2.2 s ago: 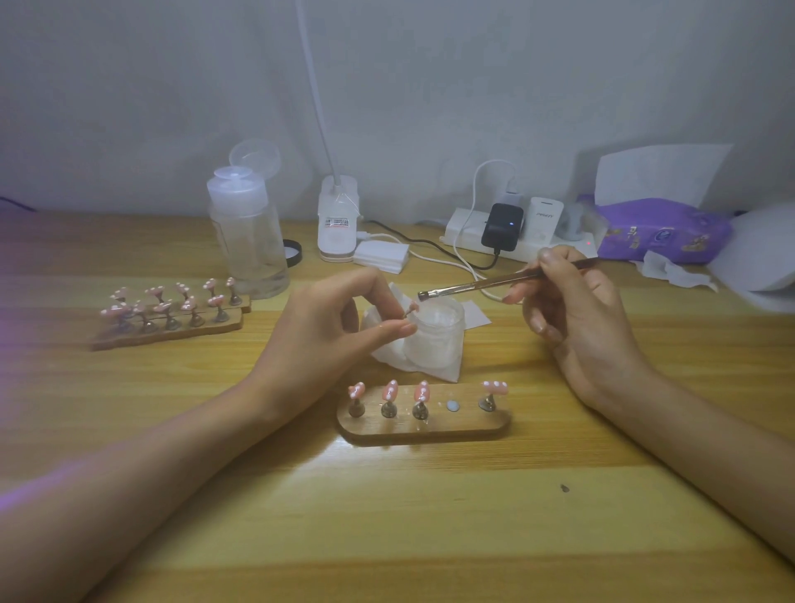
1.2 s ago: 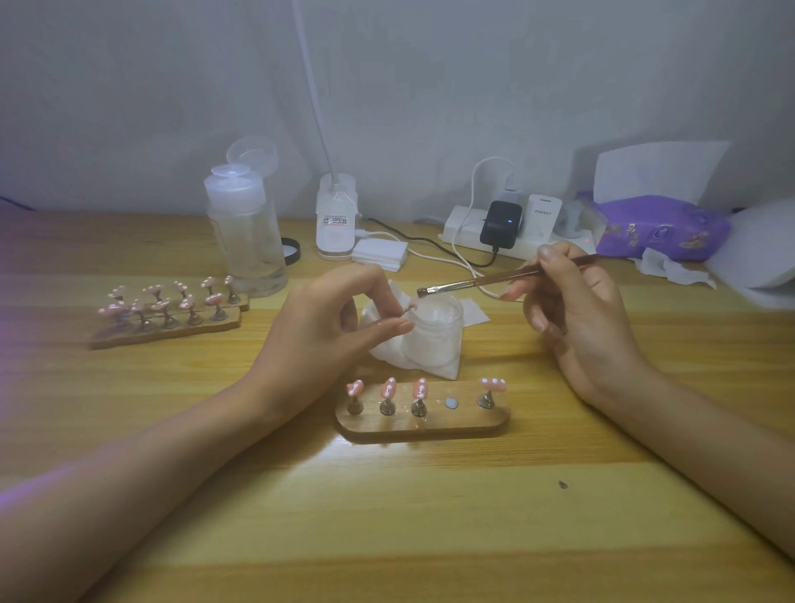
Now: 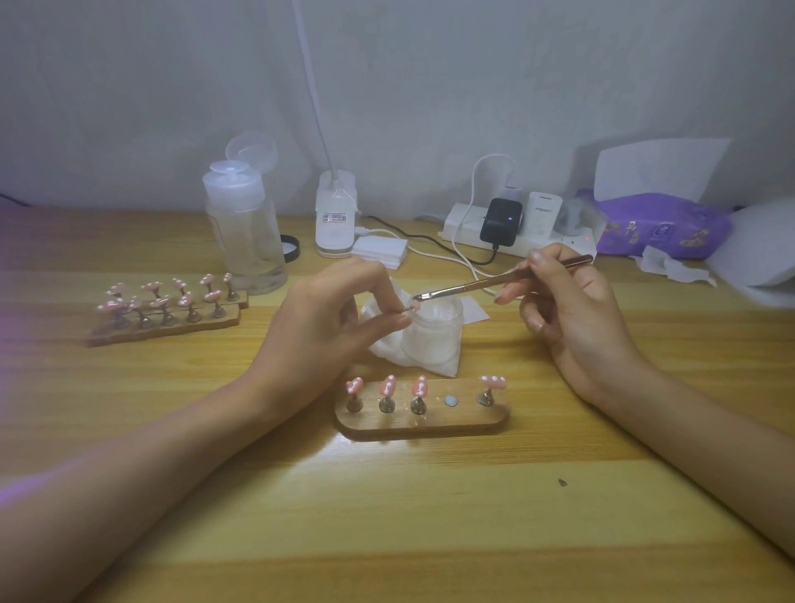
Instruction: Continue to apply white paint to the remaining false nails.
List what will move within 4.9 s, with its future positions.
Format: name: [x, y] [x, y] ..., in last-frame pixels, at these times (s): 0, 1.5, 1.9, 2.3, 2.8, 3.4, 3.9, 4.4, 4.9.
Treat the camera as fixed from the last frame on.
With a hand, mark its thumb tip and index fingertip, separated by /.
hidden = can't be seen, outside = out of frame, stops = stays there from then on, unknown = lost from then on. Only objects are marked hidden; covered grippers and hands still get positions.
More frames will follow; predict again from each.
thin brown nail art brush: [503, 279] [505, 280] [504, 276] [499, 280] [501, 279] [504, 282] [552, 277] [556, 278] [560, 285]
pink false nail on metal stand: [411, 307] [410, 307] [410, 306] [409, 307] [411, 306] [411, 306] [410, 305] [410, 306] [387, 282]
left hand: [404, 318]/[389, 318] [409, 321]/[388, 323] [410, 320]/[391, 321] [412, 322]/[390, 322] [412, 322]/[390, 322] [412, 322]/[390, 322] [411, 323]/[392, 322] [410, 324]/[390, 323] [393, 282]/[379, 285]
right hand: [533, 249]/[530, 272] [533, 251]/[531, 271] [536, 246]/[533, 269] [530, 251]/[526, 272] [532, 249]/[529, 272] [531, 253]/[527, 273] [577, 242]/[580, 266] [588, 260]/[582, 265] [598, 257]/[598, 267]

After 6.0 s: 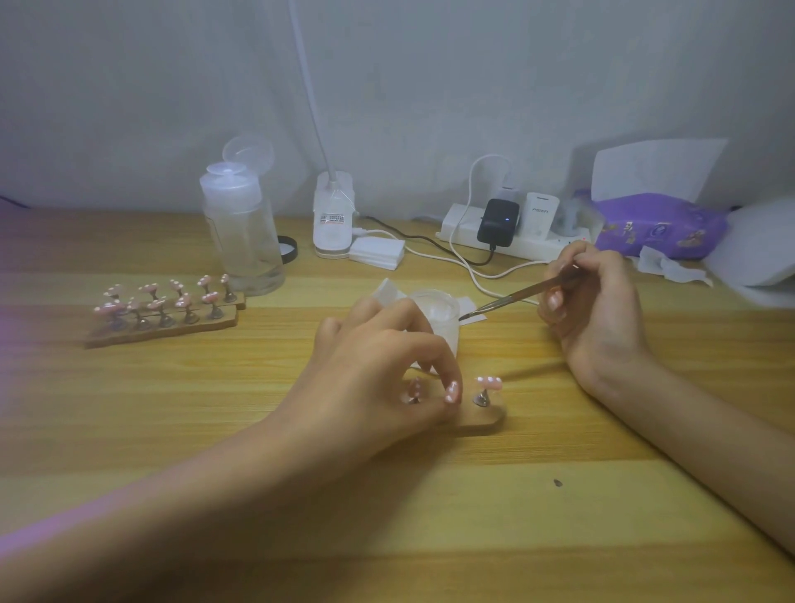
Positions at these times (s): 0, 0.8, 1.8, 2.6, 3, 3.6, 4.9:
thin brown nail art brush: [537, 288] [536, 287] [527, 274] [492, 263] [498, 260] [512, 275] [496, 279]
pink false nail on metal stand: [486, 388] [489, 388] [430, 287] [389, 297] [391, 296] [401, 305] [407, 306]
left hand: [469, 404]/[466, 388] [495, 372]/[458, 378] [442, 285]/[431, 285] [396, 302]/[386, 310] [392, 304]/[386, 299] [395, 312]/[386, 317] [395, 312]/[387, 318]
right hand: [567, 259]/[566, 268] [564, 258]/[564, 267] [563, 249]/[564, 257] [491, 222]/[501, 252] [511, 210]/[517, 244] [546, 234]/[540, 263] [523, 246]/[538, 269]

